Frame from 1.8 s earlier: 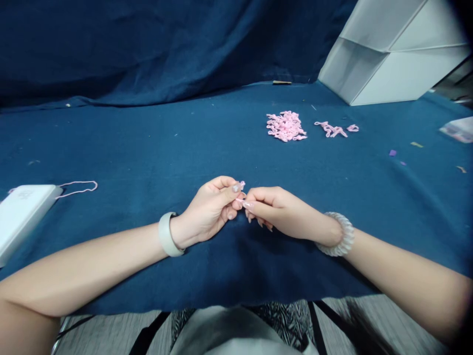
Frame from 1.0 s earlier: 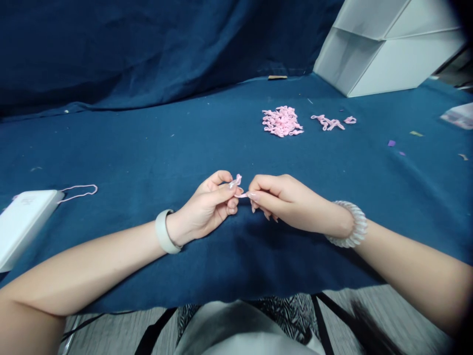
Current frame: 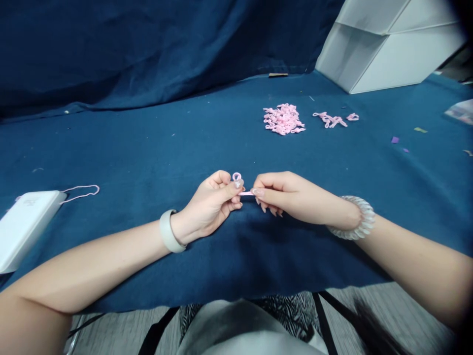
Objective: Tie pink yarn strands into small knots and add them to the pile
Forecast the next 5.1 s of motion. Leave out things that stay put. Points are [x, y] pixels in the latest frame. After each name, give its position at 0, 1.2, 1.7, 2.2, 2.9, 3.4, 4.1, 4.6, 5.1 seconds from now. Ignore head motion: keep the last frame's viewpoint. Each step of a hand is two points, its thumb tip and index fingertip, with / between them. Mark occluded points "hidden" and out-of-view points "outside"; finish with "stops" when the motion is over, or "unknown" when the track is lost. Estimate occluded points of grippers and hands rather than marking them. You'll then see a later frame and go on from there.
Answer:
pink yarn strand: [240, 189] [242, 185] [242, 187] [247, 194] [253, 200] [255, 202] [256, 209] [251, 204] [251, 203]
left hand: [244, 183]/[231, 186] [238, 178]/[239, 178] [245, 183]/[235, 183] [251, 188]/[240, 186] [257, 197]/[245, 192] [261, 202]/[256, 203] [263, 213]/[257, 208] [257, 202]/[250, 202] [256, 200]/[247, 201]
right hand: [251, 193]/[260, 206] [248, 189]/[256, 199] [250, 187]/[257, 197] [253, 188]/[260, 198] [255, 192]/[260, 202] [258, 195]/[266, 204] [250, 202]/[263, 206] [255, 170]/[266, 187] [248, 194]/[261, 209]

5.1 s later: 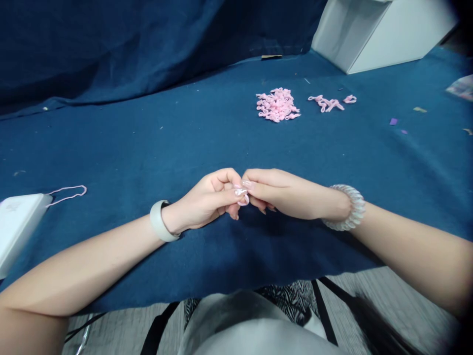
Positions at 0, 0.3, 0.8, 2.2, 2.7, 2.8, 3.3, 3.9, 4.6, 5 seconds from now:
pink yarn strand: [243, 195] [243, 191] [242, 186] [244, 193] [248, 204] [249, 206] [249, 208] [248, 211] [248, 215] [247, 218]
left hand: [248, 192]/[239, 194] [247, 188]/[235, 191] [244, 182]/[234, 187] [252, 191]/[236, 192] [256, 204]/[244, 203] [255, 205]/[246, 204] [254, 210]/[249, 208] [250, 214]/[250, 211] [251, 214]/[250, 213] [239, 196]/[244, 192]
right hand: [240, 186]/[254, 201] [242, 180]/[253, 193] [248, 176]/[254, 186] [247, 195]/[254, 194] [251, 208]/[259, 213] [253, 207]/[262, 214] [254, 203]/[261, 213] [251, 207]/[260, 217] [253, 213]/[258, 218] [252, 217]/[252, 223]

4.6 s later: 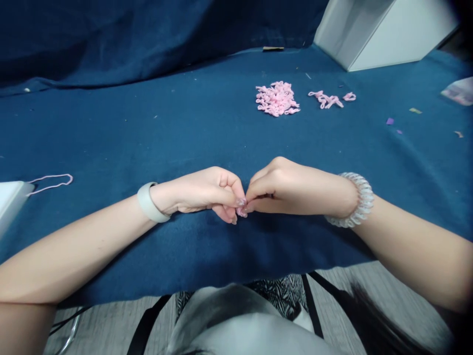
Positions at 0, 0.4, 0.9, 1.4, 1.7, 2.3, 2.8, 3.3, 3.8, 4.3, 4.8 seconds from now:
pink yarn strand: [242, 209] [241, 212] [242, 199] [245, 177] [243, 175] [241, 173] [241, 172] [238, 169] [238, 170] [240, 174] [242, 181]
left hand: [246, 208]/[245, 207] [235, 189]/[240, 186] [239, 188]/[240, 183] [244, 186]/[236, 193] [242, 182]/[234, 182] [236, 177]/[232, 175] [237, 178]/[232, 184] [230, 183]/[231, 185] [223, 176]/[231, 157] [234, 181]/[239, 173] [231, 187]/[236, 180]
right hand: [248, 207]/[253, 213] [246, 211]/[246, 217] [246, 198]/[252, 205] [245, 177]/[255, 183] [244, 176]/[252, 182] [244, 174]/[250, 180] [242, 173]/[248, 180] [237, 167]/[239, 175] [236, 174]/[236, 177] [234, 179]/[237, 182] [237, 183]/[239, 187]

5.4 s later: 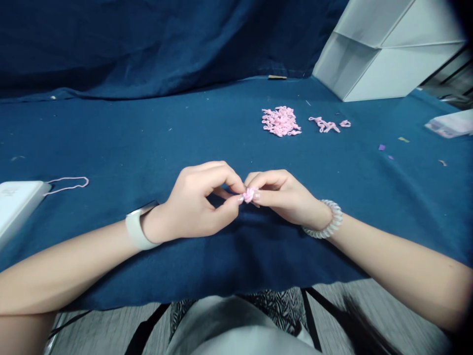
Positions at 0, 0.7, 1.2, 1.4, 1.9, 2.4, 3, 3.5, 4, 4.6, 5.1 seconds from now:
pink yarn strand: [248, 195] [246, 192] [248, 199] [246, 199] [247, 193] [245, 194] [246, 184] [245, 186] [244, 183] [244, 181] [244, 187]
left hand: [242, 198]/[243, 197] [236, 196]/[235, 193] [235, 198]/[237, 194] [235, 196]/[236, 193] [236, 193]/[239, 181] [241, 194]/[239, 195] [245, 178]/[237, 189] [247, 183]/[239, 196] [243, 175]/[237, 189] [244, 174]/[243, 182] [244, 178]/[240, 189]
right hand: [248, 199]/[247, 200] [253, 196]/[251, 197] [252, 186]/[248, 202] [243, 198]/[256, 208] [245, 188]/[258, 202] [243, 193]/[256, 207] [251, 180]/[250, 192] [245, 185]/[250, 200] [245, 186]/[249, 198] [244, 186]/[251, 197] [246, 177]/[253, 194]

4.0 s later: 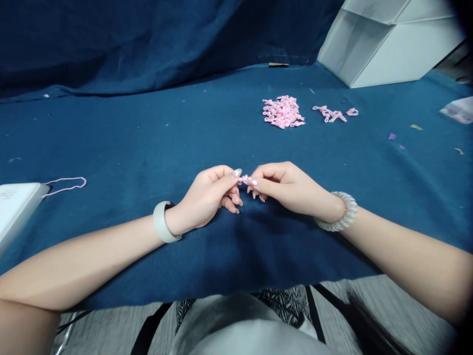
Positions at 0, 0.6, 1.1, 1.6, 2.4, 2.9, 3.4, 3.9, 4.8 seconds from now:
pink yarn strand: [245, 179] [245, 177] [245, 182] [244, 177] [304, 107] hidden hidden hidden hidden
pink yarn strand: [67, 184] [67, 184] [67, 184] [67, 184] [67, 184] [67, 184] [77, 174] [94, 158] [254, 139]
left hand: [243, 171]/[237, 186] [245, 170]/[244, 178] [245, 175]/[241, 186] [247, 172]/[239, 182] [239, 170]/[243, 168] [243, 175]/[247, 178] unknown
right hand: [246, 183]/[251, 195] [245, 183]/[252, 194] [246, 173]/[254, 191] [242, 177]/[250, 189] [309, 107]/[307, 113] [298, 119]/[301, 107] [295, 120]/[299, 106] [297, 115]/[302, 97] [260, 149]/[256, 172]

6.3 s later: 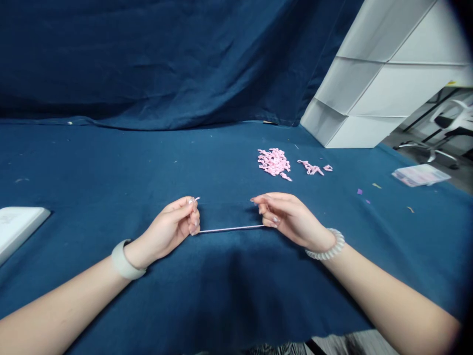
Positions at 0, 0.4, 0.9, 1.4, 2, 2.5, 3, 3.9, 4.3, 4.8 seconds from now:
pink yarn strand: [231, 229] [231, 227] [232, 224] [235, 224] [232, 218] [240, 226] [233, 231] [231, 225] stops
left hand: [200, 204]/[192, 213] [202, 208]/[199, 220] [208, 233]/[210, 237] [203, 231]/[202, 241] [199, 222]/[200, 231] [193, 199]/[195, 208] [240, 196]/[239, 200] [246, 204]/[250, 201] [244, 205]/[242, 211] [238, 198]/[232, 203]
right hand: [264, 199]/[255, 201] [274, 199]/[264, 193] [259, 221]/[248, 210] [268, 219]/[264, 226] [270, 213]/[261, 214] [288, 187]/[289, 169] [243, 190]/[244, 191] [238, 200]/[242, 186] [236, 205]/[235, 190] [233, 214]/[233, 199]

